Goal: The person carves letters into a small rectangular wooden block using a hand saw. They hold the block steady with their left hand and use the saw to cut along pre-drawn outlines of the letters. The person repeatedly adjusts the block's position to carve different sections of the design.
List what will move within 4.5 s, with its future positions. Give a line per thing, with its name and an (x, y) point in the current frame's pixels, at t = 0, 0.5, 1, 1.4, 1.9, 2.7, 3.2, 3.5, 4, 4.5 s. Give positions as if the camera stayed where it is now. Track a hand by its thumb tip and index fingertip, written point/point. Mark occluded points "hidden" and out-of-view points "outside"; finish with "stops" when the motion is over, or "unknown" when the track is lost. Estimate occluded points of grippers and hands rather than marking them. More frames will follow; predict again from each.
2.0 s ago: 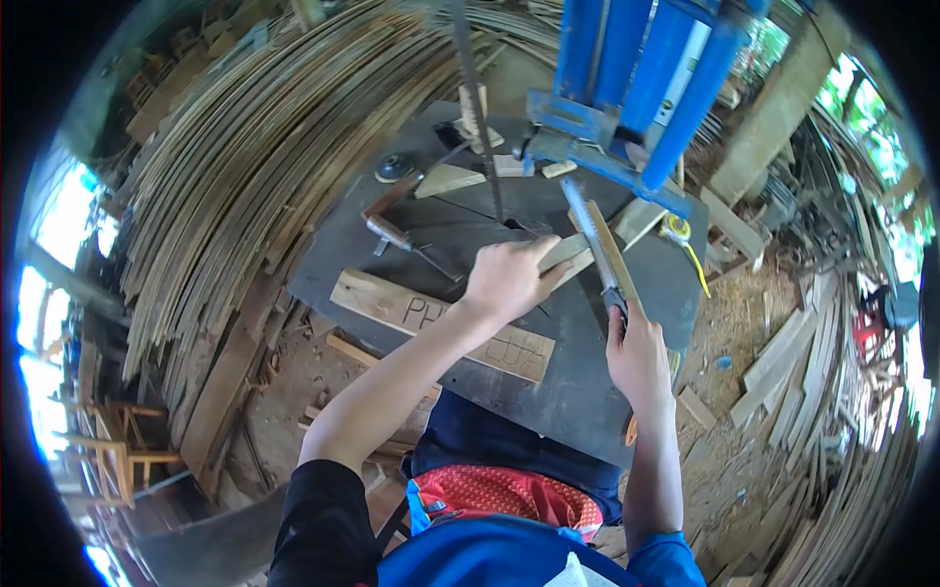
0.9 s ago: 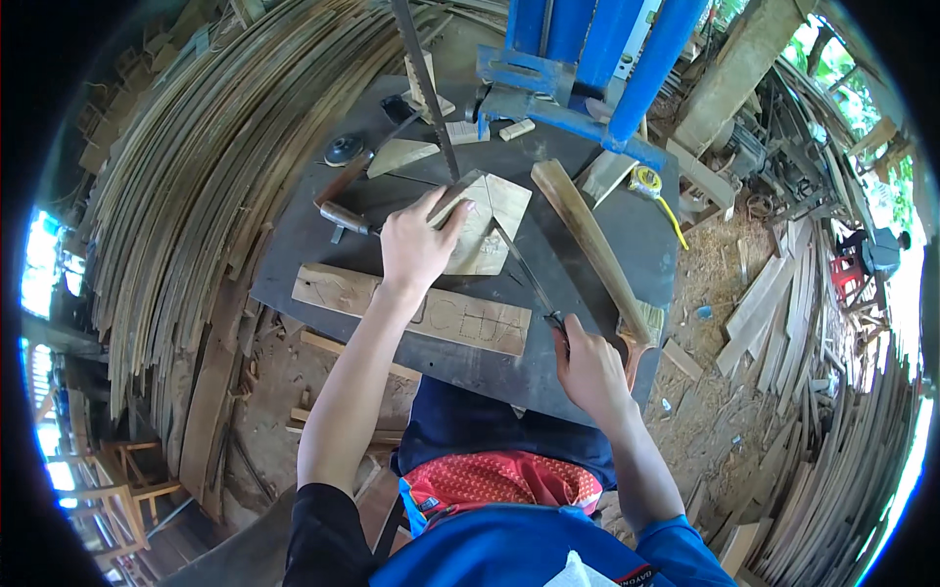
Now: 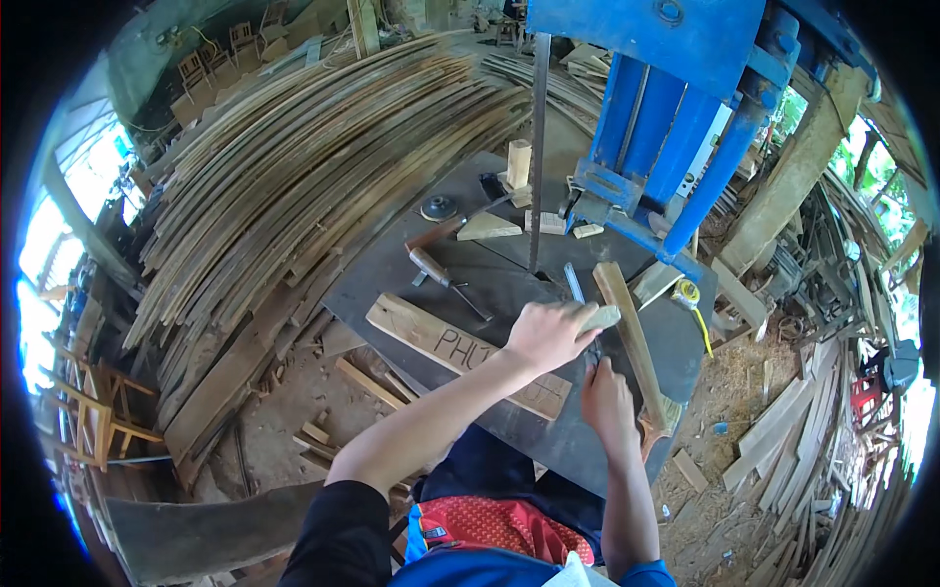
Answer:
small pale wooden block: (593, 318) (583, 311) (573, 311) (583, 307) (579, 309) (586, 308) (600, 306) (587, 302) (591, 313) (588, 314)
narrow hand saw with black handle: (592, 346) (595, 366) (580, 367) (584, 369) (581, 365) (585, 370) (591, 357) (592, 364) (589, 368) (583, 357)
left hand: (598, 332)/(588, 310) (591, 318)/(582, 294) (576, 322)/(545, 296) (581, 322)/(559, 298) (575, 319)/(557, 294) (591, 317)/(579, 289) (598, 318)/(589, 293) (588, 308)/(577, 281) (587, 320)/(577, 298) (587, 320)/(578, 295)
right hand: (592, 366)/(599, 373) (595, 408)/(605, 415) (567, 410)/(589, 414) (566, 412)/(589, 414) (564, 411)/(585, 413) (565, 415)/(588, 416) (584, 380)/(595, 384) (592, 403)/(600, 408) (584, 403)/(590, 414) (579, 386)/(586, 394)

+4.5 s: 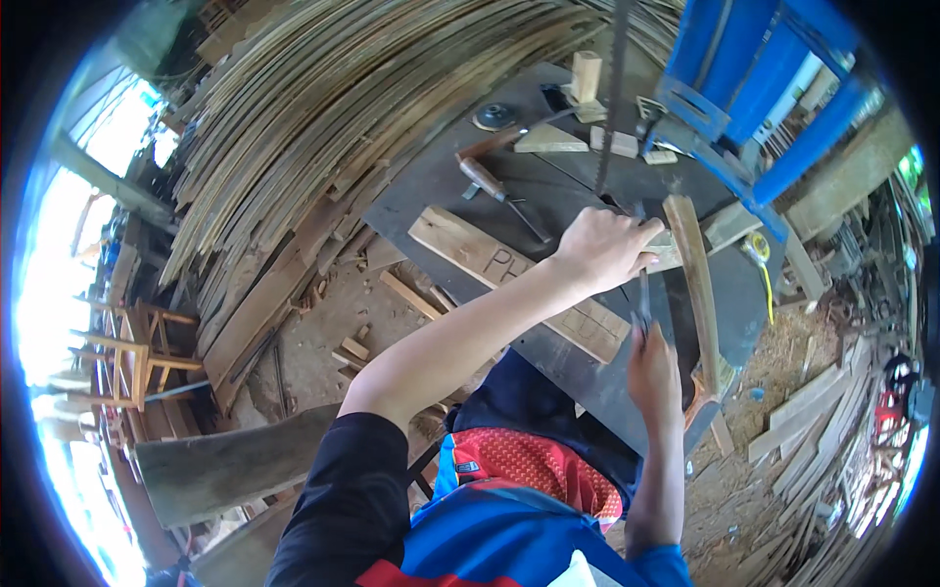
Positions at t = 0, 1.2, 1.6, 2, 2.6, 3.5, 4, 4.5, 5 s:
small pale wooden block: (656, 249) (672, 251) (625, 238) (615, 235) (611, 240) (650, 249) (651, 254) (622, 244) (639, 254)
narrow hand saw with black handle: (645, 296) (649, 294) (630, 297) (627, 293) (626, 312) (641, 314) (641, 303) (642, 330) (635, 307)
left hand: (655, 256)/(647, 226) (667, 265)/(656, 239) (631, 225)/(614, 190) (620, 210)/(597, 176) (619, 220)/(596, 183) (662, 251)/(651, 218) (661, 240)/(649, 210) (627, 235)/(609, 190) (630, 258)/(629, 213)
right hand: (637, 329)/(643, 338) (643, 306)/(646, 318) (630, 346)/(638, 357) (627, 335)/(634, 347) (625, 349)/(627, 363) (635, 352)/(638, 366) (636, 341)/(638, 352) (642, 378)/(650, 391) (630, 341)/(638, 354)

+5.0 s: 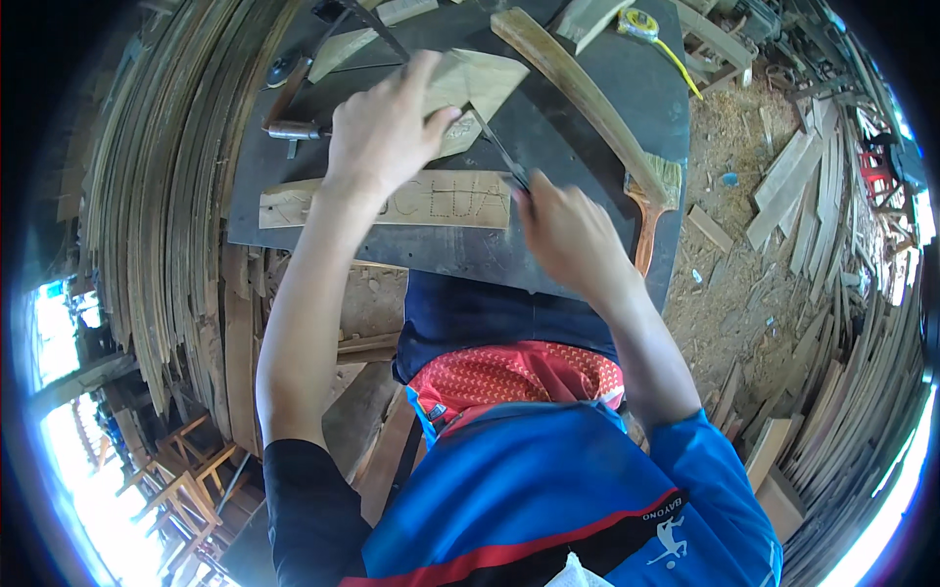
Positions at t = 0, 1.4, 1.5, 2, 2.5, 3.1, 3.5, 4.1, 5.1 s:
small pale wooden block: (467, 97) (480, 102) (473, 104) (478, 103) (480, 108) (436, 115) (441, 114) (442, 104) (494, 90)
narrow hand saw with black handle: (502, 154) (494, 137) (501, 159) (510, 178) (502, 147) (569, 167) (544, 183) (535, 175) (499, 121)
left hand: (458, 108)/(427, 64) (468, 101)/(423, 82) (460, 100)/(418, 74) (472, 100)/(430, 67) (465, 112)/(420, 85) (421, 102)/(374, 104) (431, 102)/(383, 105) (434, 88)/(396, 65) (486, 89)/(458, 52)
right hand: (516, 194)/(538, 203) (496, 163)/(513, 181) (513, 197)/(529, 213) (515, 198)/(534, 212) (512, 179)/(530, 192) (590, 237)/(602, 246) (585, 241)/(594, 238) (574, 231)/(591, 237) (497, 149)/(513, 161)

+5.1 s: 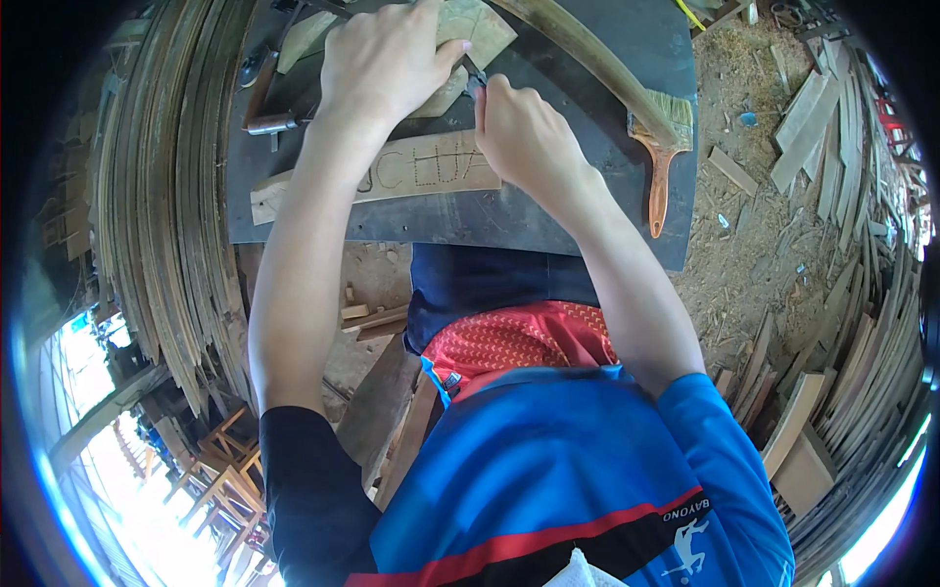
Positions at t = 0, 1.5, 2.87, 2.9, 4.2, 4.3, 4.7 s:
small pale wooden block: (464, 44) (448, 52) (469, 42) (472, 40) (454, 47) (451, 41) (412, 66)
narrow hand saw with black handle: (474, 75) (465, 91) (473, 78) (473, 74) (459, 77) (458, 75) (475, 108)
left hand: (454, 44)/(416, 13) (441, 72)/(403, 52) (450, 51)/(419, 30) (455, 51)/(425, 30) (449, 52)/(405, 22) (441, 47)/(398, 31) (407, 57)/(355, 46)
right hand: (477, 105)/(499, 115) (471, 114)/(493, 117) (469, 94)/(494, 109) (471, 95)/(496, 110) (471, 87)/(472, 112) (461, 88)/(481, 102) (507, 145)/(535, 161)

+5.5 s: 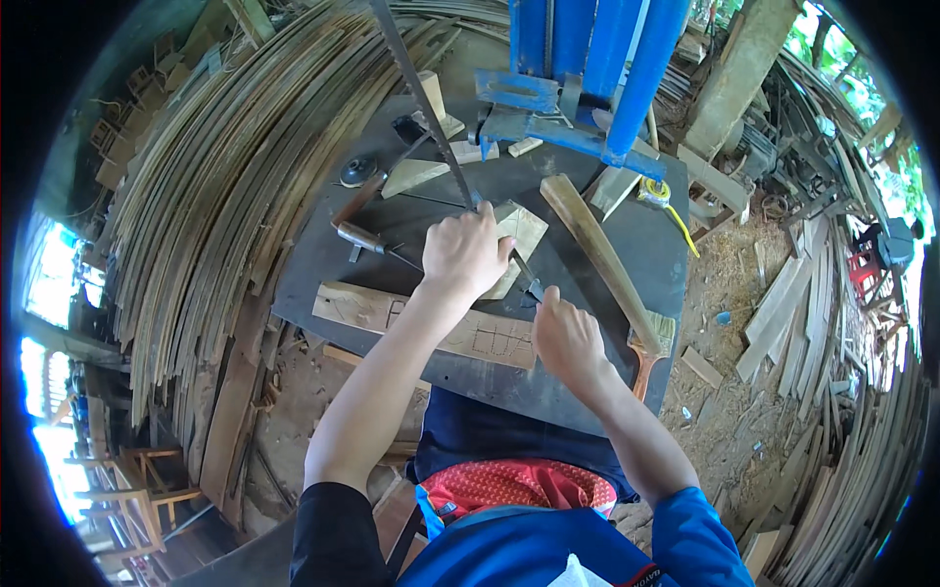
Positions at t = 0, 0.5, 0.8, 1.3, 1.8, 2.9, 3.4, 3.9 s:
small pale wooden block: (513, 245) (512, 248) (497, 247) (503, 249) (558, 273) (531, 260) (550, 252) (515, 264)
narrow hand saw with black handle: (526, 273) (528, 278) (522, 287) (531, 303) (544, 305) (543, 317) (565, 312) (543, 314)
left hand: (511, 243)/(478, 223) (510, 248)/(481, 223) (493, 239)/(459, 217) (505, 234)/(471, 209) (547, 286)/(534, 262) (544, 270)/(505, 258) (572, 257)/(556, 221) (513, 272)/(500, 236)
right hand: (539, 313)/(552, 313) (531, 311)/(552, 314) (535, 325)/(553, 332) (544, 342)/(556, 353) (540, 325)/(553, 335) (555, 361)/(571, 364) (564, 356)/(588, 351) (554, 351)/(573, 347)

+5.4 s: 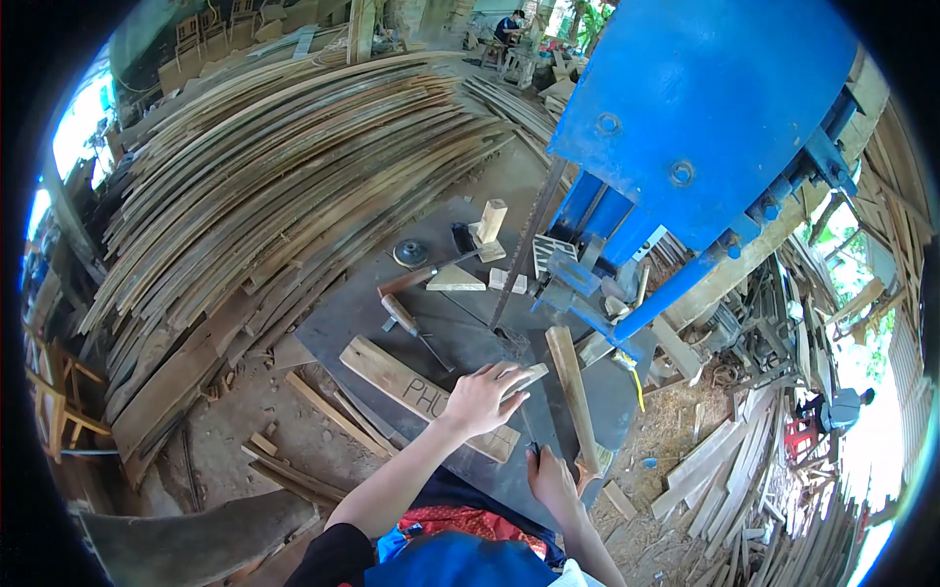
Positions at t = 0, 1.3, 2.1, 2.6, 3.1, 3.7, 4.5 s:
small pale wooden block: (520, 380) (525, 378) (508, 368) (521, 365) (527, 368) (515, 379) (501, 374)
narrow hand saw with black handle: (529, 427) (523, 417) (511, 405) (517, 416) (522, 424) (504, 401) (506, 412)
left hand: (522, 394)/(526, 374) (518, 385)/(508, 348) (509, 365)/(491, 350) (517, 368)/(503, 352) (522, 372)/(510, 352) (514, 374)/(502, 349) (514, 362)/(500, 333)
right hand: (530, 452)/(542, 461) (523, 449)/(533, 453) (515, 440)/(525, 444) (517, 443)/(523, 449) (521, 454)/(529, 460) (503, 433)/(512, 429) (508, 451)/(513, 448)

